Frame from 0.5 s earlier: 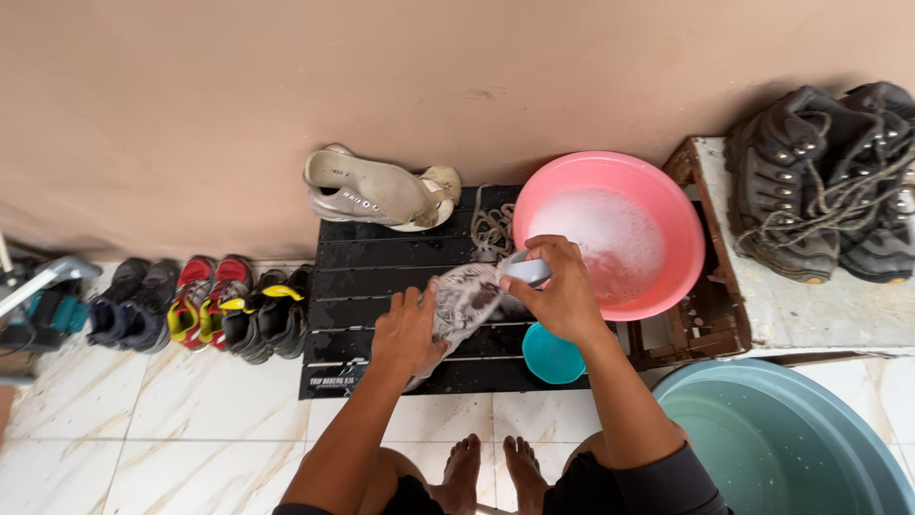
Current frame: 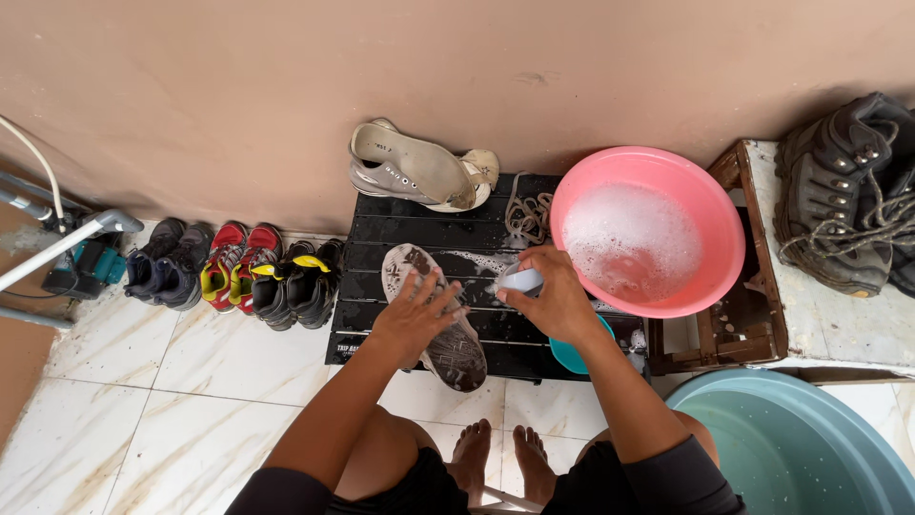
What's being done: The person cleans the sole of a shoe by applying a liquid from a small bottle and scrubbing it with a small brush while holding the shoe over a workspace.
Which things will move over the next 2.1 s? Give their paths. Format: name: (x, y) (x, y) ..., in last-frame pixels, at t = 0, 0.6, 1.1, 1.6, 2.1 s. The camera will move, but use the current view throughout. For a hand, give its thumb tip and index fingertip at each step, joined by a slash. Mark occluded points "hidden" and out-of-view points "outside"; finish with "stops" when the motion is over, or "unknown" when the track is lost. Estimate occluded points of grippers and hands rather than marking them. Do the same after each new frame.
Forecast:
soapy beige insole: (433, 318) (415, 334) (420, 337) stops
small pale blue scrub brush: (520, 282) (476, 329) (466, 320) (466, 328) (469, 340)
left hand: (414, 344)/(456, 315) (450, 363)/(451, 303) (448, 368)/(447, 305) (435, 371)/(443, 308) (442, 370)/(443, 305)
right hand: (504, 290)/(518, 280) (469, 344)/(461, 321) (455, 338)/(458, 320) (457, 347)/(454, 327) (456, 359)/(454, 340)

